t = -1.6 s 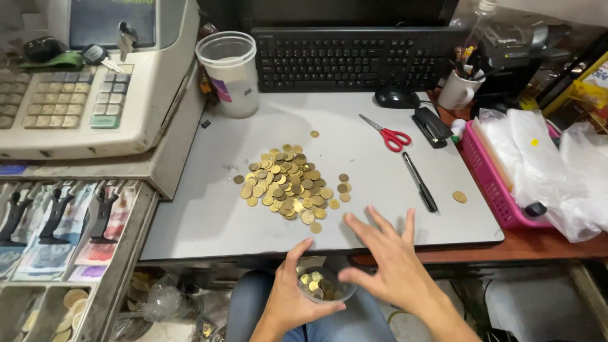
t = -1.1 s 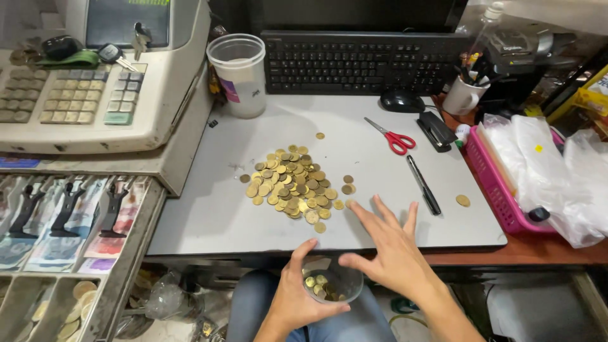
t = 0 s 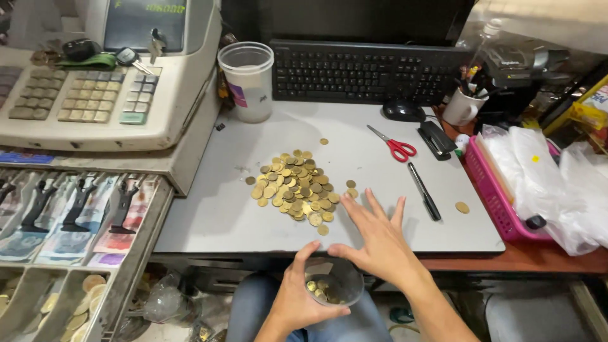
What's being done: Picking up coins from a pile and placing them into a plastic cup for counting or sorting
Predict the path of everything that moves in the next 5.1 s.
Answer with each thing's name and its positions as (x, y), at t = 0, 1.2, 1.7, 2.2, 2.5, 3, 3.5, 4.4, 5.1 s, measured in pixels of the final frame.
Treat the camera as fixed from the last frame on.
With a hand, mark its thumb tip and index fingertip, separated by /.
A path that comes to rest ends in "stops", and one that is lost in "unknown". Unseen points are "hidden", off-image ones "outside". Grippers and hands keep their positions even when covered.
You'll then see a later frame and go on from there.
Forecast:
small clear plastic cup: (333, 283) (332, 285) (336, 282) (337, 284) (333, 285) (321, 280) (320, 279) (321, 284) (324, 283)
left hand: (346, 313)/(317, 244) (348, 315)/(318, 245) (349, 314)/(320, 244) (350, 315)/(322, 245) (350, 314)/(321, 243) (338, 307)/(304, 240) stops
right hand: (329, 254)/(342, 198) (332, 223)/(346, 185) (326, 172)/(328, 150) (358, 230)/(358, 196) (335, 288)/(330, 237) (332, 284)/(328, 233) (324, 301)/(318, 249) (326, 303)/(322, 257) (319, 266)/(320, 217)

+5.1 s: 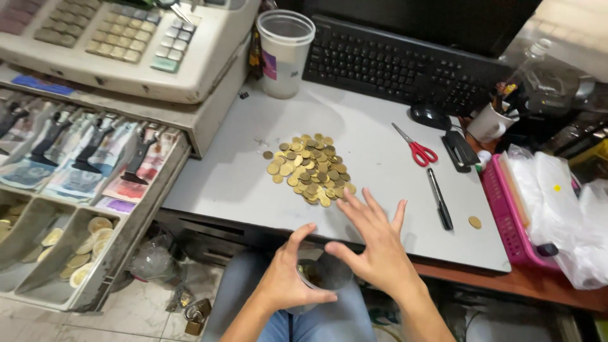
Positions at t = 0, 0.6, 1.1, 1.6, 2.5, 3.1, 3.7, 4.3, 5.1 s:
right hand: (325, 250)/(334, 203) (326, 246)/(335, 199) (332, 257)/(337, 210) (338, 274)/(337, 233) (328, 258)/(337, 209) (332, 263)/(343, 215) (335, 246)/(355, 209) (340, 251)/(357, 209) (343, 259)/(346, 206)

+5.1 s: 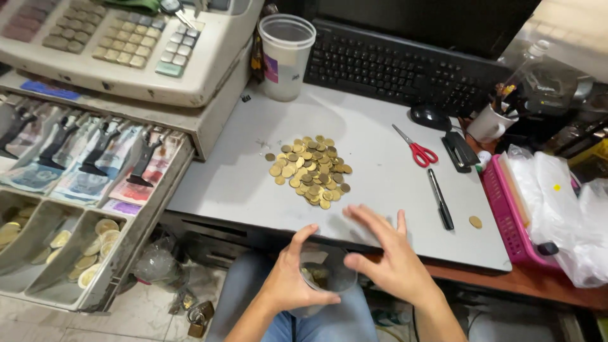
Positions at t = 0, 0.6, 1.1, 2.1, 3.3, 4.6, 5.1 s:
small clear plastic cup: (327, 272) (328, 272) (327, 272) (323, 275) (277, 227) (255, 198) (323, 285)
pile of gold coins: (311, 170) (311, 170) (311, 170) (311, 170) (311, 170) (335, 170) (339, 172)
left hand: (337, 302)/(317, 228) (337, 302)/(318, 229) (336, 303)/(319, 229) (336, 303)/(319, 229) (307, 271)/(261, 184) (274, 231)/(219, 166) (313, 308)/(301, 252)
right hand: (344, 261)/(347, 209) (336, 263)/(346, 208) (343, 273)/(352, 220) (331, 260)/(350, 210) (350, 237)/(348, 214) (359, 231)/(364, 185) (340, 258)/(353, 205)

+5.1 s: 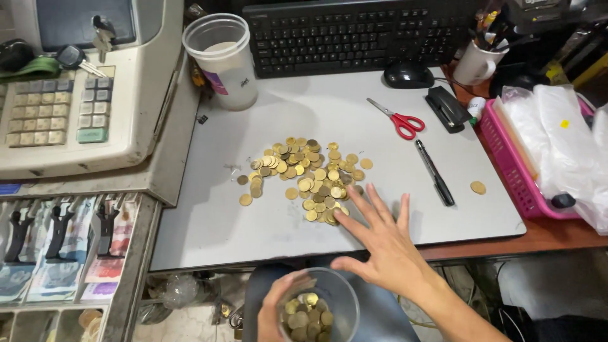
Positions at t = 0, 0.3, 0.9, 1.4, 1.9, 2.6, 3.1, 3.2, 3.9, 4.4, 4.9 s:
small clear plastic cup: (317, 308) (331, 293) (329, 281) stops
left hand: (309, 340)/(289, 276) (352, 329)/(293, 252) (349, 310)/(308, 247) (348, 312)/(309, 248) (349, 314)/(311, 248) stops
right hand: (332, 267)/(332, 210) (349, 300)/(340, 248) (341, 314)/(335, 261) (339, 311)/(331, 260) (337, 285)/(334, 232) (336, 263)/(342, 211) (341, 247)/(346, 202) (340, 260)/(345, 213) (354, 285)/(348, 224) (352, 270)/(356, 212) (350, 234)/(372, 177)

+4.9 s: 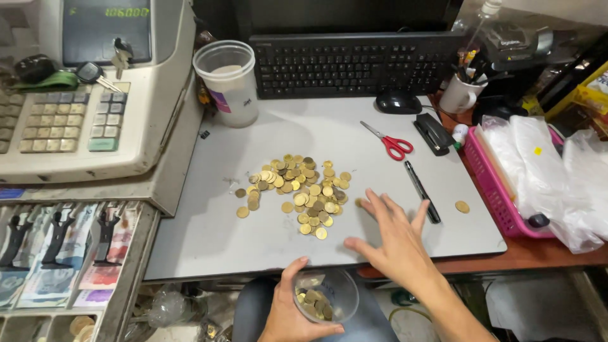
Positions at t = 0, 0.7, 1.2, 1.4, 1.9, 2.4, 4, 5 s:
right hand: (343, 245)/(365, 192) (348, 266)/(360, 211) (337, 249)/(350, 194) (349, 303)/(347, 244) (337, 279)/(345, 216) (326, 254)/(336, 193) (354, 255)/(356, 198) unknown

